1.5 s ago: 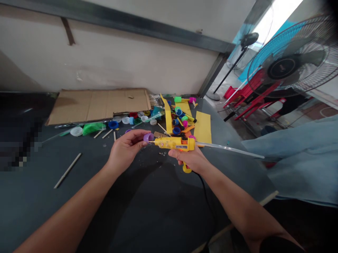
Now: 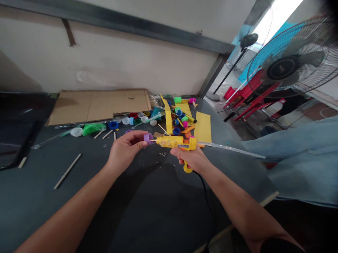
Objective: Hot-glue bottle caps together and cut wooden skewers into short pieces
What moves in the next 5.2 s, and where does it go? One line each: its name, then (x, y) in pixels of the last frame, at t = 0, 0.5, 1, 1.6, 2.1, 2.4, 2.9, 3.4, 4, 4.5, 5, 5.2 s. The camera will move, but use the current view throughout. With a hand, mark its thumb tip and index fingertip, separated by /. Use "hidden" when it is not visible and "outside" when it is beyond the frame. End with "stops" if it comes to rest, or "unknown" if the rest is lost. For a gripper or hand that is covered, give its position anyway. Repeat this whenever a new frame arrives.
yellow hot glue gun: (179, 143) (179, 144) (179, 143) (180, 140) (178, 144) (178, 144) (179, 143) (180, 140) (185, 137) (178, 141) stops
long translucent glue stick: (231, 148) (230, 148) (230, 148) (220, 145) (228, 147) (231, 150) (235, 151) (226, 146) (218, 142) (225, 152) (224, 149) (222, 149)
light purple bottle cap: (148, 138) (148, 138) (146, 136) (146, 137) (146, 138) (146, 139) (146, 140) (145, 139) (150, 147) (133, 155) (133, 152) (133, 152)
left hand: (149, 142)/(148, 134) (148, 141)/(147, 133) (147, 140)/(145, 132) (147, 141)/(144, 132) (148, 143)/(144, 131) (148, 143)/(145, 132) (147, 144)/(146, 134) (149, 145)/(144, 133) (149, 151)/(150, 135) (133, 153)/(131, 155) (134, 152)/(143, 141) (138, 145)/(143, 134)
right hand: (168, 151)/(169, 152) (168, 151)/(170, 152) (169, 150)/(170, 152) (175, 144)/(177, 153) (168, 150)/(171, 152) (168, 151)/(169, 151) (168, 150)/(168, 148) (174, 143)/(177, 154) (188, 136)/(184, 150) (176, 145)/(173, 155) (175, 147)/(173, 156) (174, 148)/(172, 156)

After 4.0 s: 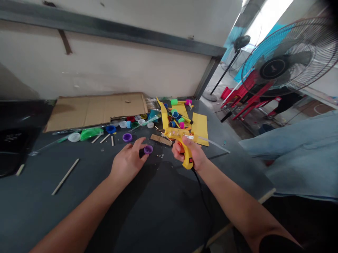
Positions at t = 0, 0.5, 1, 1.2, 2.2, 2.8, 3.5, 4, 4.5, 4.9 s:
yellow hot glue gun: (181, 138) (174, 143) (175, 143) (174, 144) (172, 146) (166, 146) (160, 145) (154, 142) stops
long translucent glue stick: (212, 142) (219, 151) (217, 148) (216, 149) (213, 150) (208, 158) (214, 156) (225, 172) (230, 190) (232, 187)
light purple bottle cap: (148, 150) (131, 158) (131, 155) stops
left hand: (146, 153)/(147, 137) (130, 156)/(128, 158) (131, 155)/(140, 144) (135, 148)/(140, 137) unknown
right hand: (183, 137)/(180, 151) (171, 146)/(169, 156) (170, 148)/(169, 157) (170, 149)/(169, 158) (167, 152)/(166, 158) (161, 152)/(158, 157) (154, 154)/(153, 146) (175, 147)/(175, 148) (172, 152)/(171, 150) (171, 149)/(170, 149)

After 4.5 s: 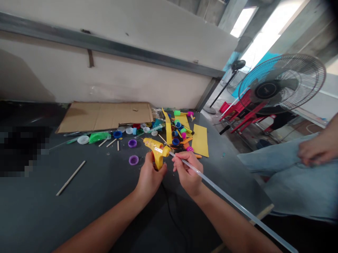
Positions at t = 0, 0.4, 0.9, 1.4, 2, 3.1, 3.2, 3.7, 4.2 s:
yellow hot glue gun: (157, 148) (157, 148) (160, 147) (163, 150) (164, 153) (165, 160) stops
long translucent glue stick: (230, 199) (232, 196) (219, 178) (200, 165) (201, 163) (206, 164) (212, 166) stops
left hand: (165, 163)/(159, 158) (165, 163)/(159, 158) (169, 162)/(159, 155) (168, 167)/(162, 158) (130, 170)/(129, 158) (135, 160)/(133, 153) stops
right hand: (177, 159)/(176, 158) (175, 156)/(174, 156) (174, 156)/(180, 151) (167, 156)/(165, 153) (166, 154)/(159, 156) (158, 171)/(159, 168) (158, 171)/(160, 169) (157, 172)/(159, 168) (158, 171)/(158, 165)

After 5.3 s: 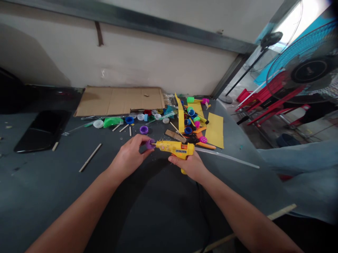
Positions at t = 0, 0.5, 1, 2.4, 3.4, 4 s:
yellow hot glue gun: (177, 149) (177, 149) (178, 149) (197, 133) (233, 147) (230, 149)
long translucent glue stick: (227, 157) (227, 156) (229, 156) (228, 150) (281, 173) (270, 173)
light purple bottle cap: (151, 144) (150, 144) (147, 140) (135, 131) (131, 130) (132, 134)
left hand: (151, 149)/(150, 141) (150, 148)/(148, 140) (149, 145)/(145, 137) (137, 133)/(134, 127) (134, 133)/(130, 125) (138, 138)/(130, 132)
right hand: (168, 158)/(168, 153) (168, 159)/(168, 155) (170, 157)/(170, 152) (201, 138)/(193, 136) (230, 150)/(234, 156) (156, 129)/(150, 122)

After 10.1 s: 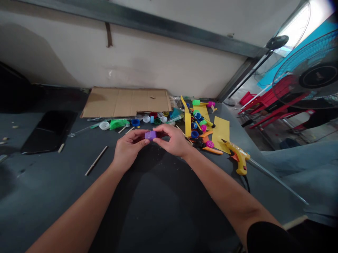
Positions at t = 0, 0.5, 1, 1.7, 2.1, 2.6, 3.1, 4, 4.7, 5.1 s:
light purple bottle cap: (148, 135) (148, 135) (148, 136) (148, 136) (147, 133) (149, 135) (151, 134) (153, 141) (156, 144) (157, 145)
dark purple bottle cap: (153, 135) (152, 135) (152, 136) (152, 136) (151, 134) (152, 133) (154, 134) (156, 141) (160, 144) (161, 144)
short wooden skewer piece: (181, 130) (181, 130) (181, 130) (181, 130) (181, 130) (181, 130) (181, 130) (181, 130) (173, 130) (167, 140)
left hand: (150, 140)/(148, 132) (150, 140)/(147, 132) (150, 141)/(147, 132) (150, 140)/(148, 131) (150, 140)/(147, 126) (149, 140)/(139, 121) (149, 138)/(143, 123) (153, 145)/(147, 124) (156, 149)/(154, 126) (155, 149)/(153, 126)
right hand: (155, 140)/(153, 133) (154, 140)/(153, 134) (154, 141)/(152, 135) (153, 140)/(151, 135) (150, 140)/(153, 135) (152, 142)/(150, 128) (152, 141)/(152, 131) (181, 122)/(181, 126) (184, 129)/(188, 128) (175, 148)/(172, 147)

